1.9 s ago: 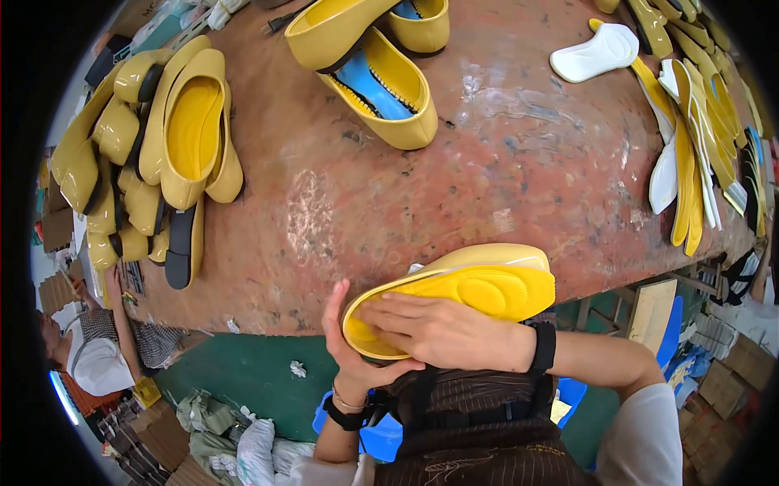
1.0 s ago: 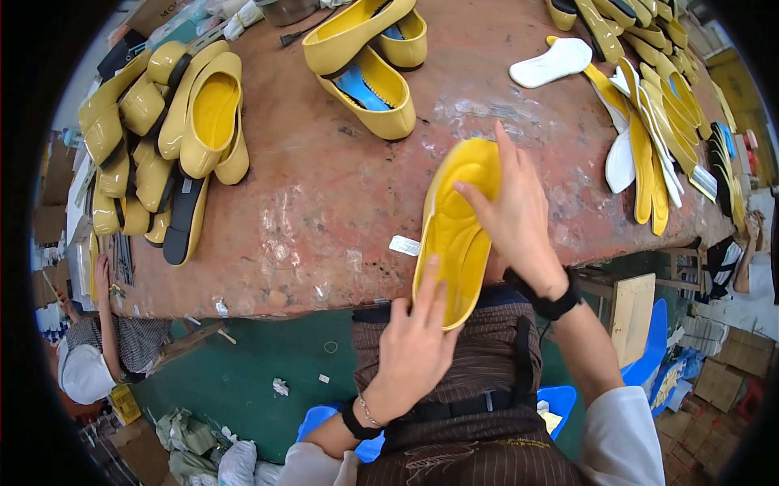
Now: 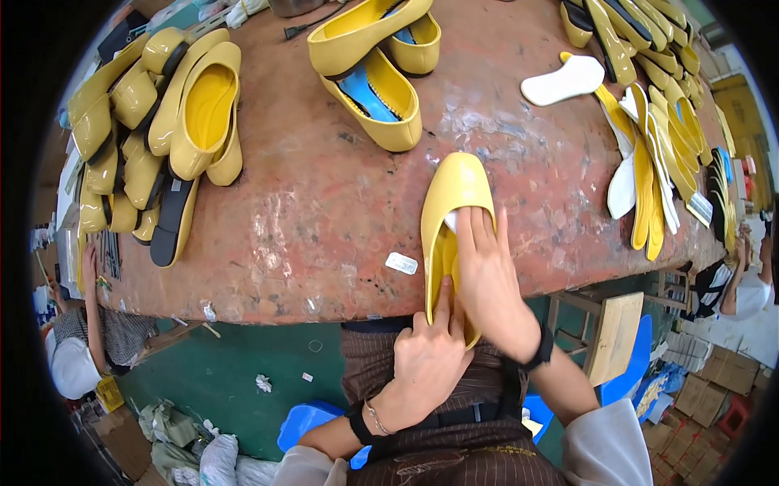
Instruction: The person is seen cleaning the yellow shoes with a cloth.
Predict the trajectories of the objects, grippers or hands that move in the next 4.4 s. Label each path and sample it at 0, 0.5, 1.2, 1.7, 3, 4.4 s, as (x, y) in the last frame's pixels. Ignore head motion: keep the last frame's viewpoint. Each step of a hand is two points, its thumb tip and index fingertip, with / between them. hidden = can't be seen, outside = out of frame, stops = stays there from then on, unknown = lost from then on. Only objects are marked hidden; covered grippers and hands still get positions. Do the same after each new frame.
yellow patent shoe: (456, 243) (459, 243) (372, 258) hidden (124, 59) (124, 59)
yellow and white insole: (448, 253) (450, 255) (362, 251) hidden hidden hidden
yellow patent shoe: (375, 100) (375, 100) (375, 100) (375, 100) (424, 189) (378, 237)
yellow and white insole: (562, 83) (562, 83) (562, 83) (569, 83) (615, 276) (408, 263)
left hand: (460, 346)/(454, 302) (463, 351)/(457, 320) (348, 385)/(346, 358) unknown
right hand: (463, 257)/(466, 207) (458, 250)/(461, 206) (522, 188)/(498, 161) (570, 112)/(555, 94) (654, 252)/(622, 218) (343, 308)/(322, 295)

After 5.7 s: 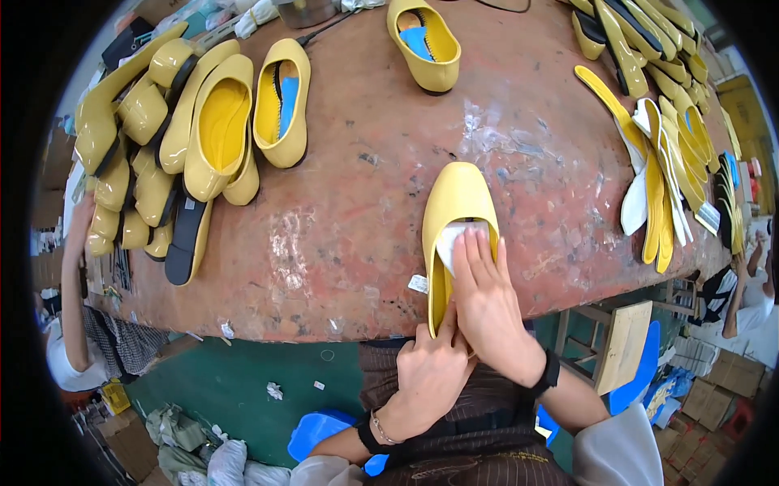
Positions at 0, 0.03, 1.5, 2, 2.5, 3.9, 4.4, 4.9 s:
yellow patent shoe: (459, 249) (462, 250) (467, 251) (122, 134) (85, 130) stops
yellow patent shoe: (424, 43) (424, 43) (424, 43) (424, 43) (424, 43) (428, 294) stops
yellow and white insole: (456, 253) (458, 253) (442, 293) hidden hidden hidden hidden hidden
yellow and white insole: hidden hidden hidden (664, 203) (648, 195) (448, 299) (442, 302) (436, 299)
left hand: (467, 349)/(461, 320) (468, 350)/(462, 321) (465, 354)/(463, 319) (153, 288)/(145, 274) (386, 125)/(381, 73) (409, 356)/(309, 314) (409, 369)/(339, 291) (365, 326)/(356, 308)
right hand: (466, 282)/(462, 241) (465, 277)/(463, 233) (437, 251)/(447, 244) (652, 220)/(672, 213) (642, 215)/(661, 185) (402, 336)/(380, 316) (392, 335)/(370, 316) (429, 322)/(404, 306)

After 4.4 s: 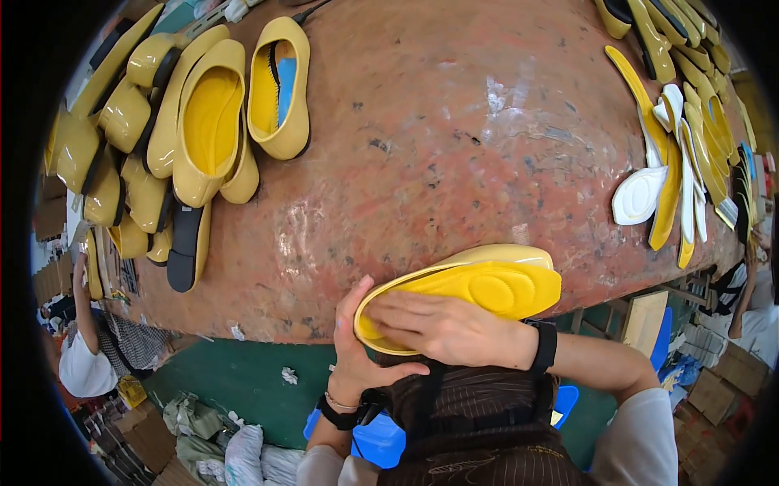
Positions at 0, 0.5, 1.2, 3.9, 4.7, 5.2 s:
yellow patent shoe: (453, 292) (449, 295) (507, 261) hidden hidden hidden
yellow and white insole: (463, 300) (457, 298) (498, 299) hidden hidden hidden
yellow patent shoe: hidden hidden hidden (680, 161) (740, 182) (525, 134)
yellow patent shoe: hidden hidden hidden (697, 141) hidden (584, 159)
left hand: (428, 369)/(353, 295) (382, 329)/(372, 310) (486, 358)/(482, 334) outside unknown
right hand: (410, 335)/(387, 316) (448, 320)/(422, 304) (506, 328)/(501, 312) (699, 181)/(700, 171) (752, 253)/(750, 235) (577, 182)/(565, 166)

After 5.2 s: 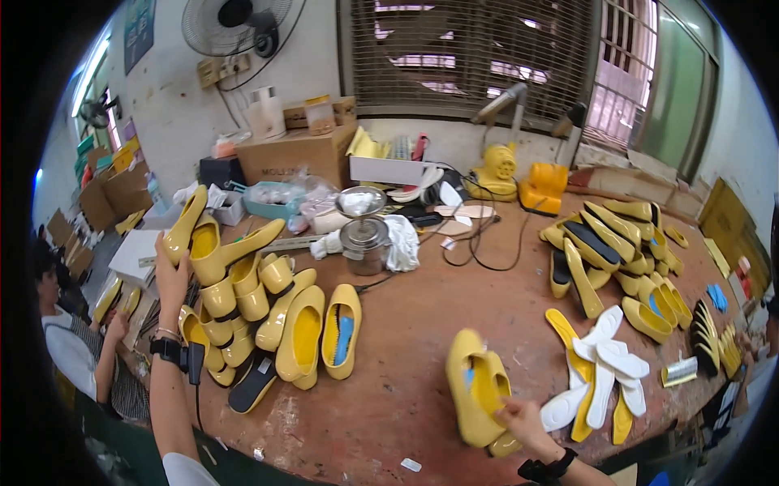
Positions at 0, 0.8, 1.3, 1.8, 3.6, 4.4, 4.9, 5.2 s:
yellow patent shoe: (185, 225) (283, 251) stops
yellow patent shoe: (472, 389) (445, 407) (442, 412) (439, 442) (396, 355) stops
yellow patent shoe: (498, 401) (473, 394) (473, 394) (473, 394) (479, 411) (457, 391) (447, 379) (442, 372)
white cloth wad: hidden hidden (460, 328) (444, 416) (663, 406) (676, 397) (654, 347) (652, 355)
left hand: (179, 254)/(159, 232) (421, 454)/(409, 434) (432, 442)/(419, 404) (444, 476)/(418, 421) (458, 439)/(456, 415) (432, 409)/(426, 385) (376, 408)/(374, 398) (391, 383)/(382, 363)
right hand: (498, 413)/(494, 405) (329, 216)/(341, 203) (473, 347)/(459, 321) (467, 430)/(447, 411) (663, 413)/(666, 391) (685, 385)/(680, 394) (664, 331)/(663, 327) (665, 339)/(664, 338)

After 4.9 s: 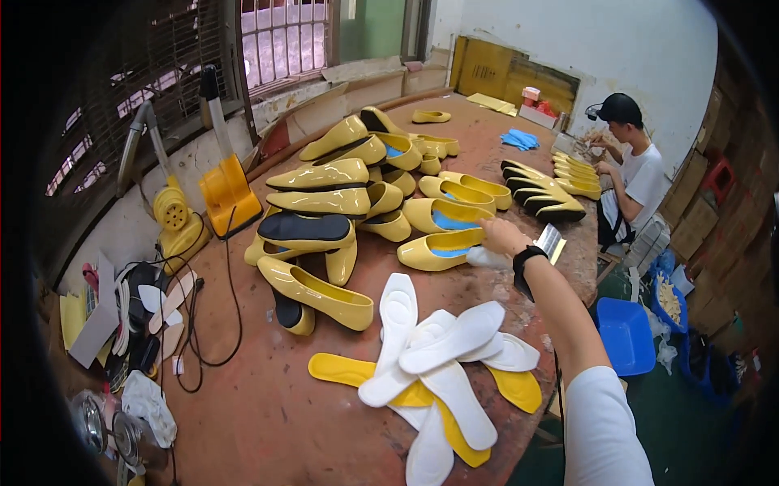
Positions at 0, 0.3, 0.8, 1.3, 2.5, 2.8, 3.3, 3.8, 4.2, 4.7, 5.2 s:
yellow patent shoe: (443, 250) (442, 252) (430, 375) outside outside stops
yellow patent shoe: (448, 216) (448, 218) (451, 322) outside outside outside outside stops
white cloth wad: (487, 258) (492, 263) (501, 389) outside outside outside outside outside outside stops
yellow and white insole: (396, 316) (396, 316) (321, 333) (278, 473) (262, 478) stops
right hand: (485, 234)/(481, 228) (493, 236)/(492, 234) (505, 330)/(495, 323) outside outside outside outside outside outside stops

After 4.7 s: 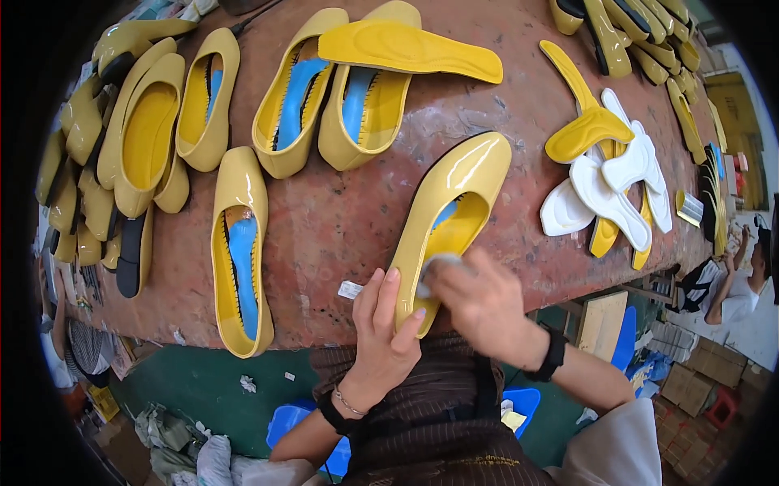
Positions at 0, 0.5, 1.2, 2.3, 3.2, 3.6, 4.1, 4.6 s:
yellow patent shoe: (448, 231) (454, 232) (438, 230) (447, 230) (423, 221) (442, 226) (420, 219) (405, 213)
white cloth wad: (437, 275) (445, 275) (444, 240) (451, 246) (549, 259) (438, 278) (584, 258) (550, 287)
left hand: (404, 313)/(415, 308) (408, 315)/(420, 314) (403, 313)/(396, 301) (404, 310)/(417, 310) (399, 305)/(372, 283) (403, 310)/(409, 306) (398, 302)/(367, 267) (398, 297)/(322, 239)
right hand: (451, 295)/(433, 277) (451, 299)/(443, 279) (449, 270)/(439, 248) (453, 274)/(449, 259) (546, 258)/(540, 236) (446, 296)/(440, 283) (588, 241)/(580, 221) (567, 266)/(551, 247)

